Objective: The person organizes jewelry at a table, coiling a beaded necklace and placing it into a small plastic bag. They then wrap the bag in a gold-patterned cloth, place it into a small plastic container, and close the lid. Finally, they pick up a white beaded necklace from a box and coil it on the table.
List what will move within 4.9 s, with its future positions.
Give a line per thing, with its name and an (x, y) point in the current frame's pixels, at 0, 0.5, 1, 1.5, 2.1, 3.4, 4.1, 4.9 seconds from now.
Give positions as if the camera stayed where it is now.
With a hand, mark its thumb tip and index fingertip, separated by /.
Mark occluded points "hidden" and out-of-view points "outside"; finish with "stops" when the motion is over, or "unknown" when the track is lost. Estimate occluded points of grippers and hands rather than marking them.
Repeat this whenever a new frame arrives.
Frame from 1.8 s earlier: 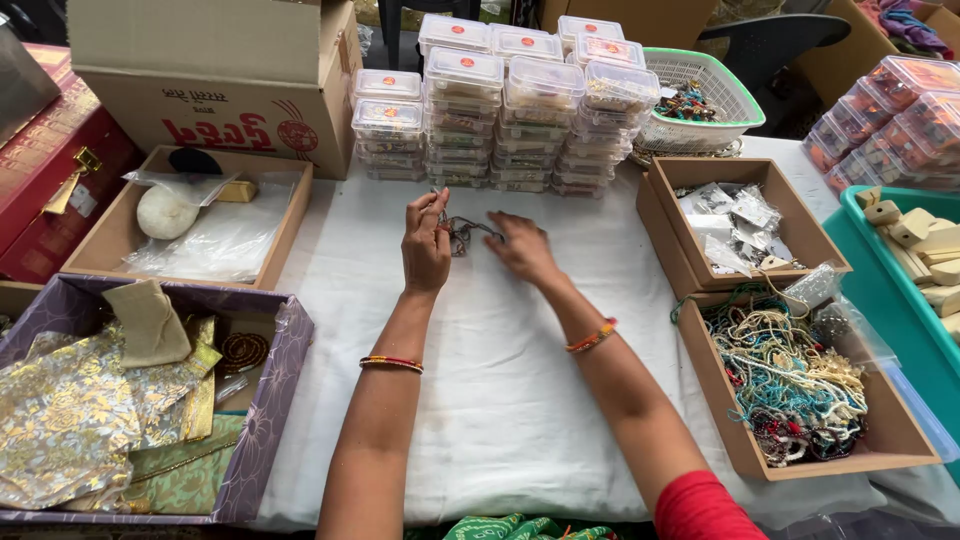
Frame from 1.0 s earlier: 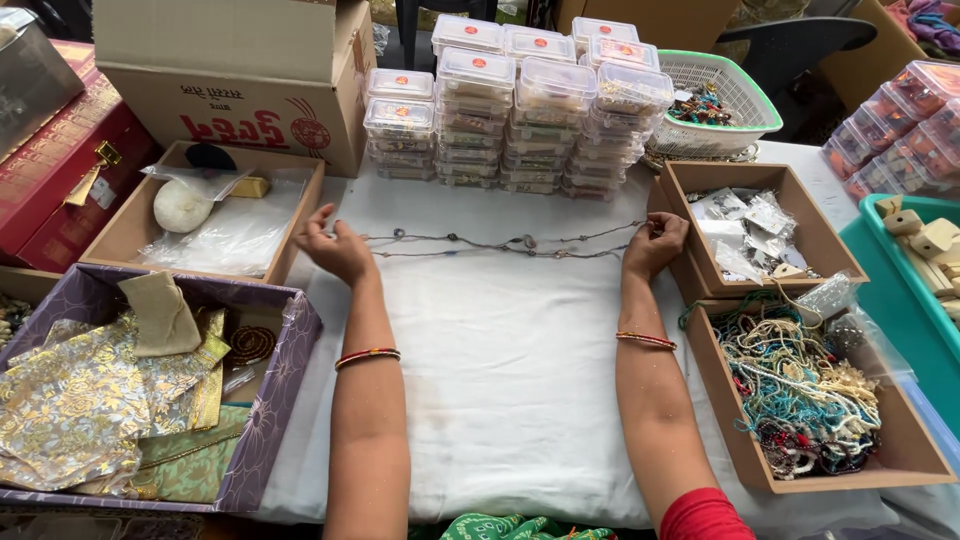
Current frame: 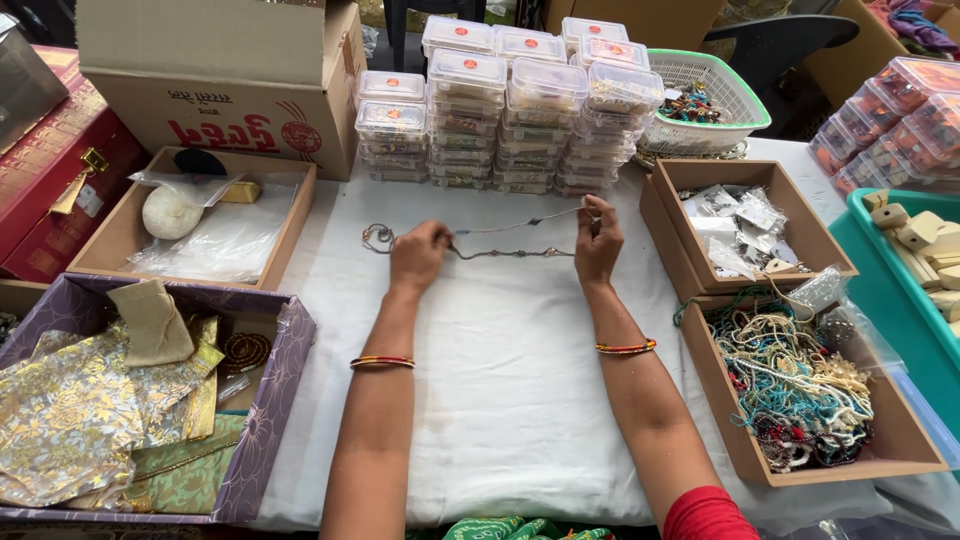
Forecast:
dark beaded necklace: (495, 245) (494, 249) (512, 194) (502, 263) (504, 248) (551, 245) (565, 244) (563, 256)
left hand: (454, 240)/(446, 238) (347, 201)/(349, 214) (317, 184)/(322, 177) (346, 225)/(333, 201) (375, 242)/(382, 237) (460, 261)/(455, 259) (443, 215)/(457, 205) (471, 236)/(473, 249)
right hand: (581, 208)/(588, 197) (621, 227)/(617, 221) (798, 183)/(810, 186) (686, 193)/(709, 174) (632, 245)/(622, 245) (482, 250)/(487, 240) (483, 241)/(486, 240) (478, 241)/(482, 227)

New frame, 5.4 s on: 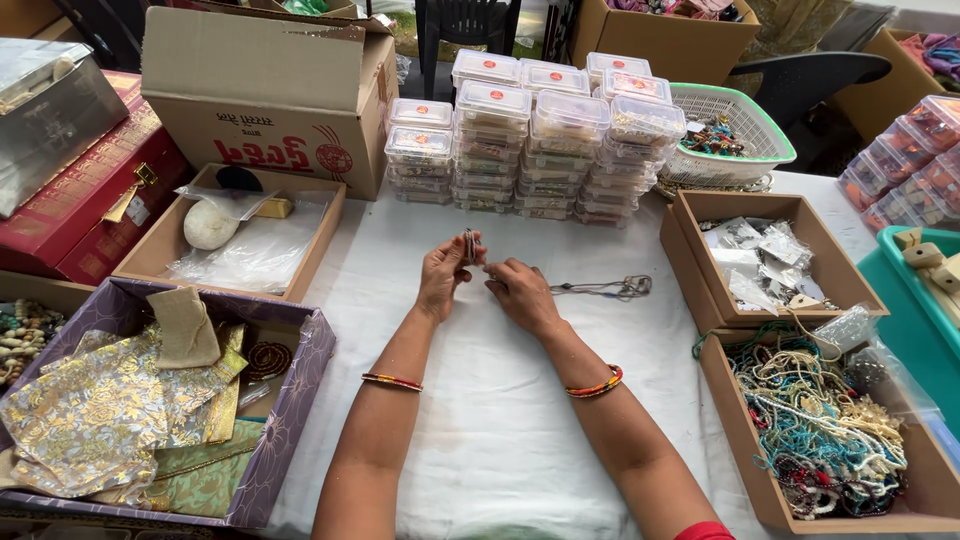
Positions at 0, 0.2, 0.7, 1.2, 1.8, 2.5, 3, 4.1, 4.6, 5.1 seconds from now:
dark beaded necklace: (558, 285) (549, 286) (487, 282) (467, 239) (505, 267) (497, 274) (493, 275) (494, 278) (467, 249) (501, 281)
left hand: (459, 237)/(478, 238) (467, 243)/(478, 230) (484, 262)/(490, 281) (469, 244)/(470, 241) (487, 271)/(469, 268) (497, 278)/(486, 275) (486, 282)/(489, 277) (492, 268)/(492, 279) (471, 253)/(476, 240) (495, 270)/(506, 285)
right hand: (487, 279)/(490, 271) (485, 288)/(482, 268) (496, 267)/(507, 257) (483, 283)/(482, 267) (561, 275)/(560, 267) (493, 289)/(489, 252) (496, 284)/(496, 268) (503, 268)/(499, 262) (479, 295)/(483, 286) (511, 261)/(523, 258)

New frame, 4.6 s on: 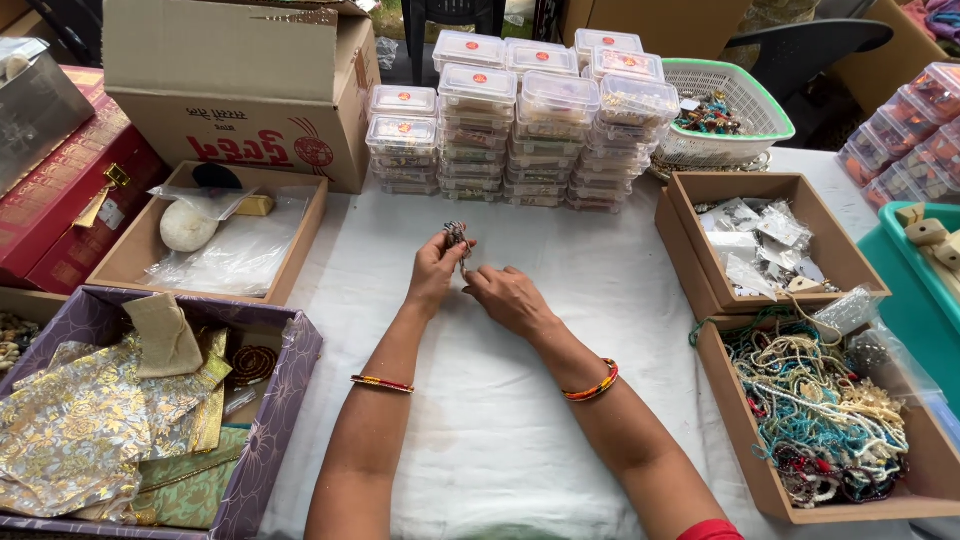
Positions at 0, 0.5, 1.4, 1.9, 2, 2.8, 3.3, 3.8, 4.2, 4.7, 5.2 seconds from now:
dark beaded necklace: (456, 240) (492, 272) (476, 246) (489, 265) (491, 266) (487, 261) (490, 262) (494, 267) (487, 271) stops
left hand: (461, 243)/(465, 230) (485, 261)/(497, 276) (480, 240)/(486, 247) (478, 242)/(494, 257) (479, 242)/(489, 256) (492, 274)/(487, 250) (486, 263)/(485, 245) (487, 252)/(482, 247) (441, 211)/(428, 208) (265, 221)/(243, 217) (272, 231)/(259, 222)
right hand: (470, 287)/(474, 277) (501, 250)/(514, 248) (488, 273)/(479, 268) (485, 271)/(483, 244) (487, 269)/(485, 246) (499, 260)/(501, 251) (500, 252)/(489, 236) (499, 252)/(487, 247) (492, 252)/(482, 247) stops

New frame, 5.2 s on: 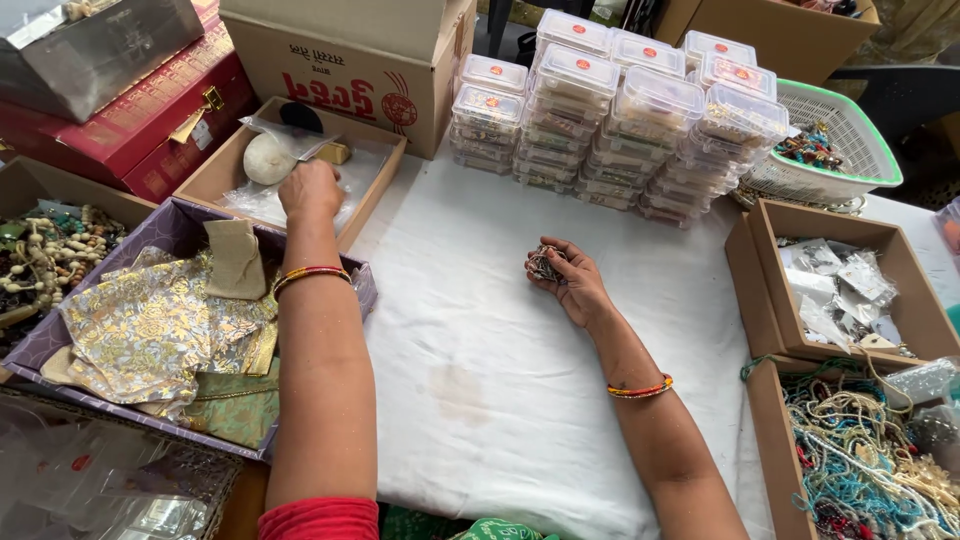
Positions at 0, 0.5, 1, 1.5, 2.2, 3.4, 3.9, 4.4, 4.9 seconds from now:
dark beaded necklace: (545, 264) (544, 267) (546, 269) (545, 268) (563, 255) (565, 244) (559, 256) (562, 245) (554, 236)
small clear plastic bag: hidden hidden (348, 189) (347, 189) (451, 134) (518, 212) (517, 216) (531, 205) (524, 212)
left hand: (342, 187)/(332, 176) (350, 189)/(338, 182) (340, 204)/(345, 185) (349, 207)/(346, 189) (438, 139)/(449, 144) (545, 238)/(537, 240) (536, 226)/(541, 221) (542, 247)/(564, 223) (537, 245)/(563, 221)
right hand: (552, 248)/(541, 241) (551, 251)/(541, 244) (552, 254)/(542, 245) (552, 253)/(543, 245) (570, 244)/(567, 233) (586, 230)/(580, 217) (557, 244)/(568, 237) (557, 253)/(572, 237) (544, 259)/(544, 244)

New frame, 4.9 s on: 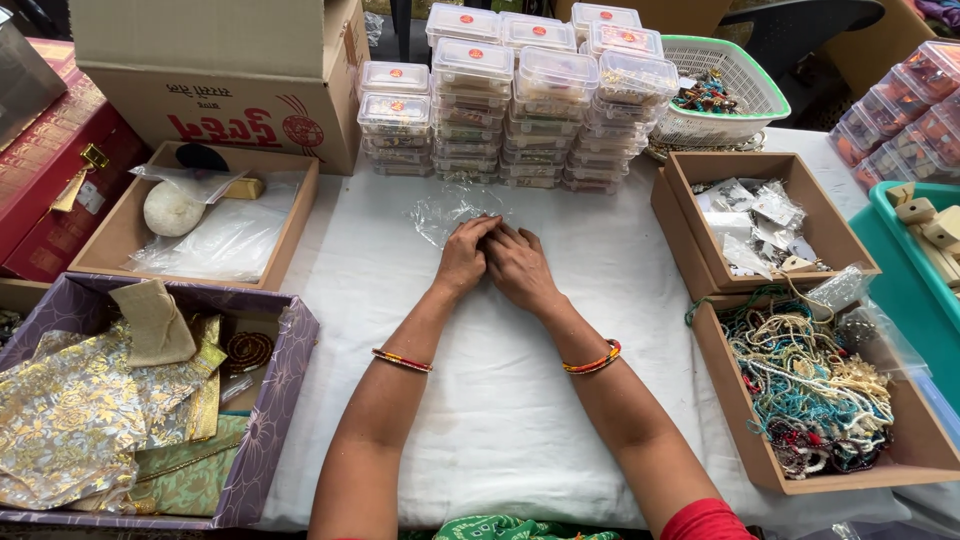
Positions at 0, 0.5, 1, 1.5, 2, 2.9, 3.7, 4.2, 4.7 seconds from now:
dark beaded necklace: (492, 233) (491, 222) (504, 214) (495, 227) (490, 253) (477, 245) (484, 242) (486, 253) (493, 252)
small clear plastic bag: (458, 214) (455, 213) (486, 206) (499, 203) (504, 220) (510, 219) (510, 225) (516, 230) (518, 228)
left hand: (478, 245)/(498, 216) (467, 239)/(487, 208) (488, 228)/(447, 182) (461, 215)/(462, 191) (452, 206)/(467, 201) (471, 217)/(474, 219) (472, 214)/(464, 191) (484, 233)/(487, 226) (480, 248)/(489, 229)
right hand: (488, 257)/(484, 242) (479, 266)/(480, 236) (517, 197)/(523, 197) (546, 180)/(548, 185) (535, 203)/(539, 206) (540, 234)/(537, 219) (549, 222)/(551, 217) (546, 229)/(544, 220) (547, 231)/(546, 219)

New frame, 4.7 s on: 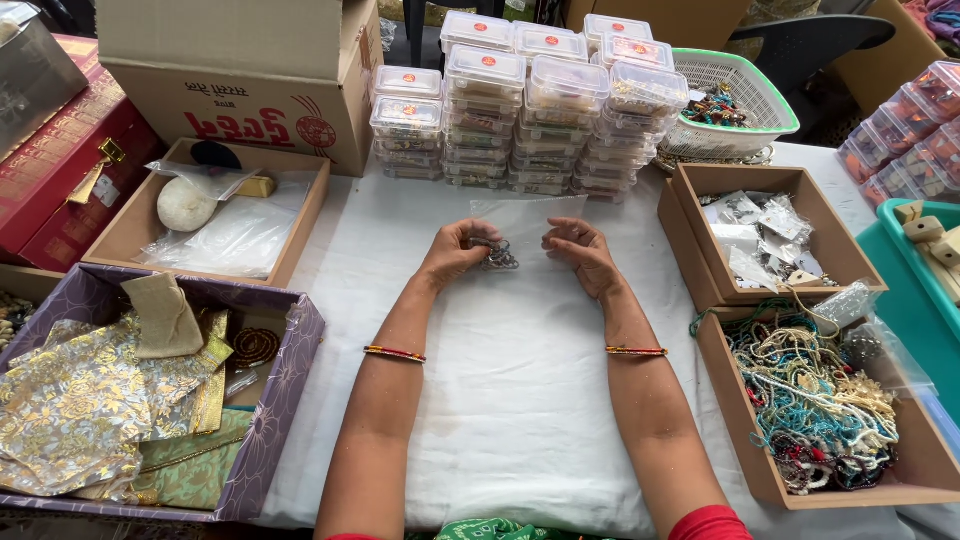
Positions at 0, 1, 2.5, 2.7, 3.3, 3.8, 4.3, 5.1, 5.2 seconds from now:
dark beaded necklace: (499, 255) (483, 244) (514, 246) (517, 253) (522, 254) (520, 249) (507, 236) (505, 228) (504, 227)
small clear plastic bag: (525, 233) (515, 233) (540, 221) (535, 224) (525, 229) (523, 224) (508, 251) stops
left hand: (488, 251)/(496, 232) (463, 232)/(477, 228) (501, 239)/(497, 238) (507, 244)/(504, 243) (520, 270)/(507, 215) (517, 258)/(513, 242) (488, 239)/(496, 234) (486, 255)/(495, 254) (486, 257)/(495, 254)
right hand: (554, 236)/(554, 224) (568, 235)/(552, 231) (546, 227)/(545, 209) (535, 228)/(534, 223) (523, 231)/(525, 232) (532, 225)/(527, 229) (516, 249)/(510, 235) (507, 281)/(506, 255) (508, 276)/(507, 255)

